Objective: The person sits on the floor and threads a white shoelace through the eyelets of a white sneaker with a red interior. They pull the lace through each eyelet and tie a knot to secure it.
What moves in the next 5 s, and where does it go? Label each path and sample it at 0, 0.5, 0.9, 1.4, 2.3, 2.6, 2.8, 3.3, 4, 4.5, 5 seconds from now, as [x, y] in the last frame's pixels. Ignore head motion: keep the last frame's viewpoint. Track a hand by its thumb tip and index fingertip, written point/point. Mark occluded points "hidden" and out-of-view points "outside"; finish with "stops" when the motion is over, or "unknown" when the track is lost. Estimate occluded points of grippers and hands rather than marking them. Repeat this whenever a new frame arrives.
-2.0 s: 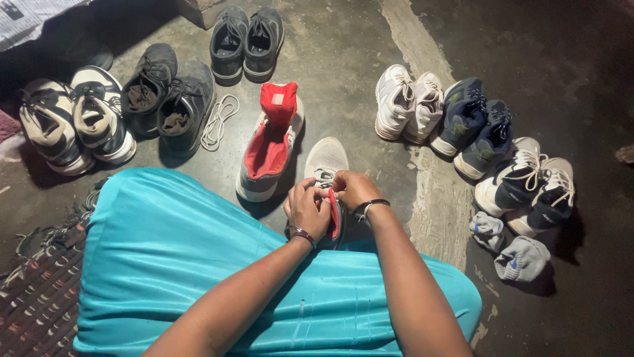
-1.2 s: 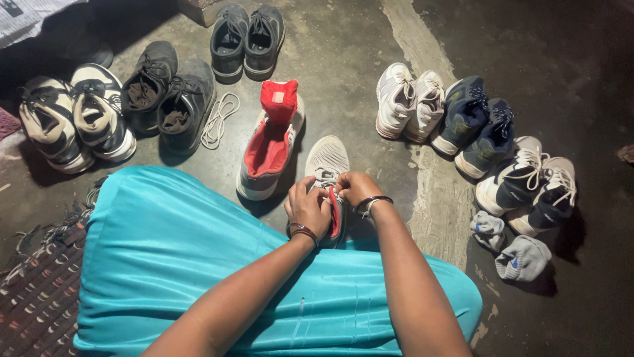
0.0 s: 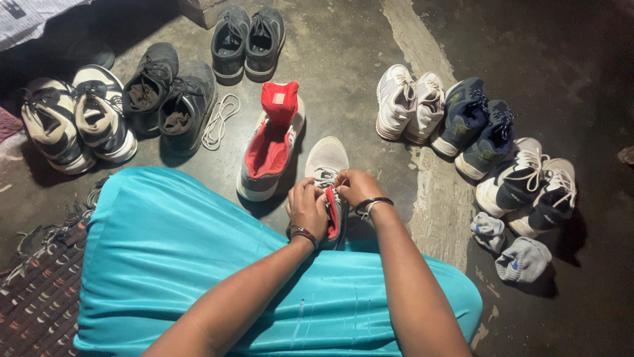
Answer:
white shoelace: [327, 180] [324, 179] [334, 182] [343, 185] [327, 183] stops
left hand: [324, 198]/[321, 193] [326, 193]/[317, 184] [318, 203]/[321, 184] [319, 202]/[329, 188] [313, 196]/[312, 181] [315, 197]/[312, 179] [329, 198]/[316, 179] [332, 197]/[314, 179] [312, 203]/[303, 182] [308, 197]/[302, 187] [310, 204]/[305, 198]
right hand: [340, 190]/[339, 185] [331, 185]/[328, 179] [375, 142]/[371, 142] [466, 129]/[465, 128] [338, 191]/[338, 191] [342, 202]/[345, 199] [336, 188]/[339, 191] [325, 201]/[326, 203] [368, 174]/[371, 172] [339, 197]/[343, 195] [350, 166]/[351, 157]

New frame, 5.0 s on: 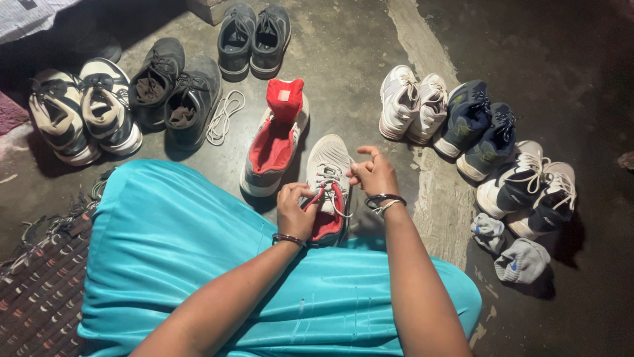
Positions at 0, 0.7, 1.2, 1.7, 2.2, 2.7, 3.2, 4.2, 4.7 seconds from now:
white shoelace: [330, 180] [327, 179] [325, 176] [325, 175] [325, 174] [318, 176] [317, 176] [330, 176] [335, 181]
left hand: [314, 204]/[309, 197] [314, 200]/[305, 193] [300, 192]/[297, 180] [302, 193]/[301, 183] [308, 197]/[302, 196] [311, 200]/[305, 197] [310, 201]/[301, 187] [303, 205]/[303, 190] [303, 206]/[304, 191]
right hand: [354, 167]/[355, 158] [325, 200]/[327, 200] [317, 195]/[319, 192] [317, 196]/[317, 194] [316, 198]/[319, 197] [320, 192]/[323, 183] [309, 187]/[313, 182] [381, 136]/[377, 140] [416, 133]/[414, 137]

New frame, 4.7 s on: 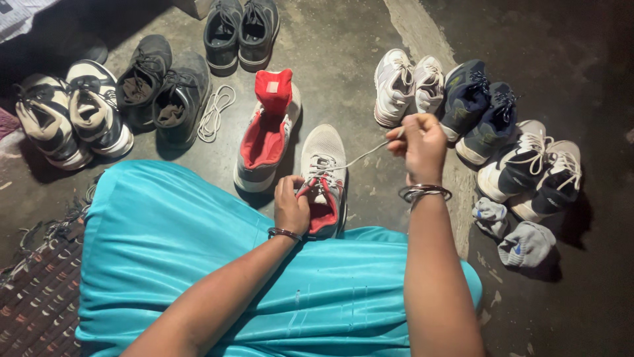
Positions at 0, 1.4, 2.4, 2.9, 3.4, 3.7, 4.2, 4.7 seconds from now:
white shoelace: [330, 170] [312, 178] [315, 168] [315, 168] [320, 174] [329, 179] [335, 173] [330, 170]
left hand: [300, 197]/[300, 182] [232, 143]/[212, 139] [307, 191]/[304, 175] [301, 199]/[305, 175] [310, 162]/[323, 149] [350, 158]/[370, 157] [336, 156]/[339, 145] [317, 183]/[322, 179]
right hand: [410, 117]/[408, 121] [330, 198]/[337, 197] [315, 201]/[318, 170] [325, 188]/[321, 180] [337, 170]/[335, 162] [337, 169]/[338, 166] [342, 161]/[343, 163] [336, 173]/[341, 170]

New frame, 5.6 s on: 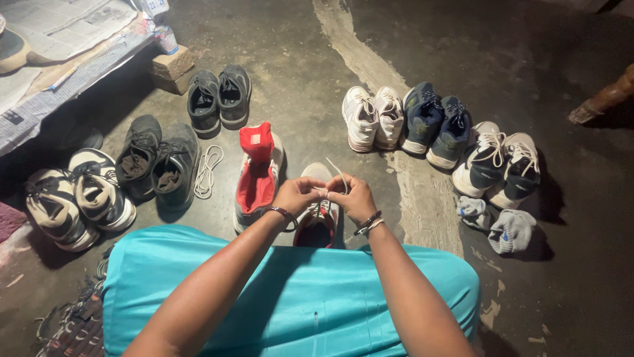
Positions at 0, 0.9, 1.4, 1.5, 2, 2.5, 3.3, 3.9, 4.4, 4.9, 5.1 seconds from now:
white shoelace: [322, 197] [316, 211] [311, 207] [312, 208] [311, 210] [308, 207] [310, 208] [307, 206] [308, 202] [305, 202] [304, 206]
left hand: [321, 193]/[322, 187] [278, 213]/[283, 212] [309, 222]/[303, 216] [311, 222]/[303, 216] [301, 213]/[296, 211] [307, 203]/[307, 209] [308, 220]/[321, 196] [312, 216]/[316, 217] [312, 216]/[313, 219] [308, 202]/[312, 210] [312, 205]/[313, 207]
right hand: [327, 194]/[328, 188] [367, 186]/[374, 191] [327, 222]/[330, 218] [328, 215]/[329, 212] [339, 215]/[342, 212] [321, 202]/[314, 199] [319, 211]/[316, 213] [317, 206]/[313, 207] [318, 214]/[316, 210] [313, 205]/[313, 199] [316, 208]/[320, 202]

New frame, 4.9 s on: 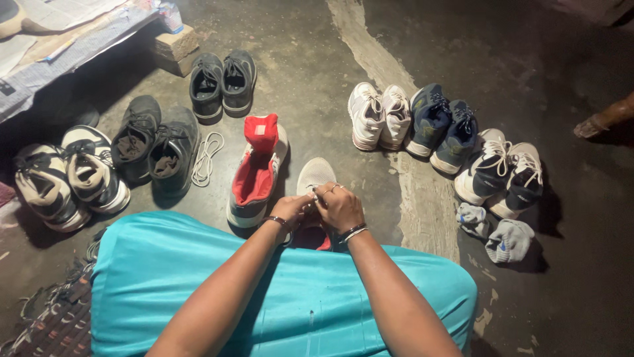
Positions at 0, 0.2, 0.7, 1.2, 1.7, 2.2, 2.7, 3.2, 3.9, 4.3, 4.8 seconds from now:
white sneaker with red interior: [315, 203] [315, 203] [315, 203] [315, 203] [317, 202] [322, 183] [326, 145] [332, 125] stops
white sneaker with red interior, unlaced: [256, 174] [256, 174] [256, 174] [256, 174] [256, 174] [256, 174] [256, 174] [266, 160] [273, 145] [265, 174] [288, 185]
white shoelace: [313, 196] [314, 199] [311, 204] [313, 203] [332, 113] stops
left hand: [311, 194]/[314, 202] [314, 197]/[315, 199] [298, 188]/[306, 195] [297, 186]/[299, 196] [308, 238]/[292, 198] [302, 207]/[294, 197] [311, 143]/[304, 141] [286, 184]/[274, 169] [234, 156]/[249, 150] [219, 185]/[245, 175] [314, 208]/[300, 185]
right hand: [317, 198]/[318, 192] [319, 202]/[324, 196] [326, 218]/[325, 212] [329, 222]/[337, 222] [319, 239]/[336, 213] [343, 196]/[346, 189] [347, 164]/[359, 163] [341, 172]/[346, 172] [354, 168]/[357, 171] [355, 167]/[356, 170] [352, 171]/[354, 175]

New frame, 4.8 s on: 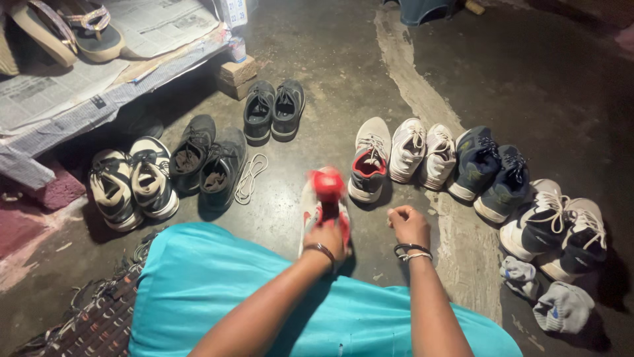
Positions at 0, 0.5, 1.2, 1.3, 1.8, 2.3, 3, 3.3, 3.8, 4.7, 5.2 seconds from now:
white sneaker with red interior, unlaced: [326, 218] [331, 224] [331, 228] [336, 232] [332, 227] [333, 231] [341, 231] stops
white shoelace: [251, 178] [251, 178] [277, 195] [284, 203] [284, 203] [284, 203] [378, 193] [374, 196] [411, 227] [442, 250] [439, 248]
left hand: [350, 245]/[338, 220] [284, 202]/[278, 188] [307, 224]/[299, 208] [322, 238]/[313, 219] [310, 229]/[309, 227] [323, 233]/[324, 224] [289, 165]/[288, 158] [252, 170]/[249, 165] [302, 147]/[301, 143] [413, 214]/[410, 211] [389, 229]/[383, 226]
right hand: [391, 211]/[393, 215] [370, 221]/[373, 216] [342, 225]/[361, 193] [346, 223]/[358, 196] [344, 249]/[338, 243] [341, 234]/[338, 217] [494, 224]/[488, 224] [550, 226]/[542, 225] [562, 234]/[556, 232] [401, 232]/[407, 227] [391, 225]/[386, 222]

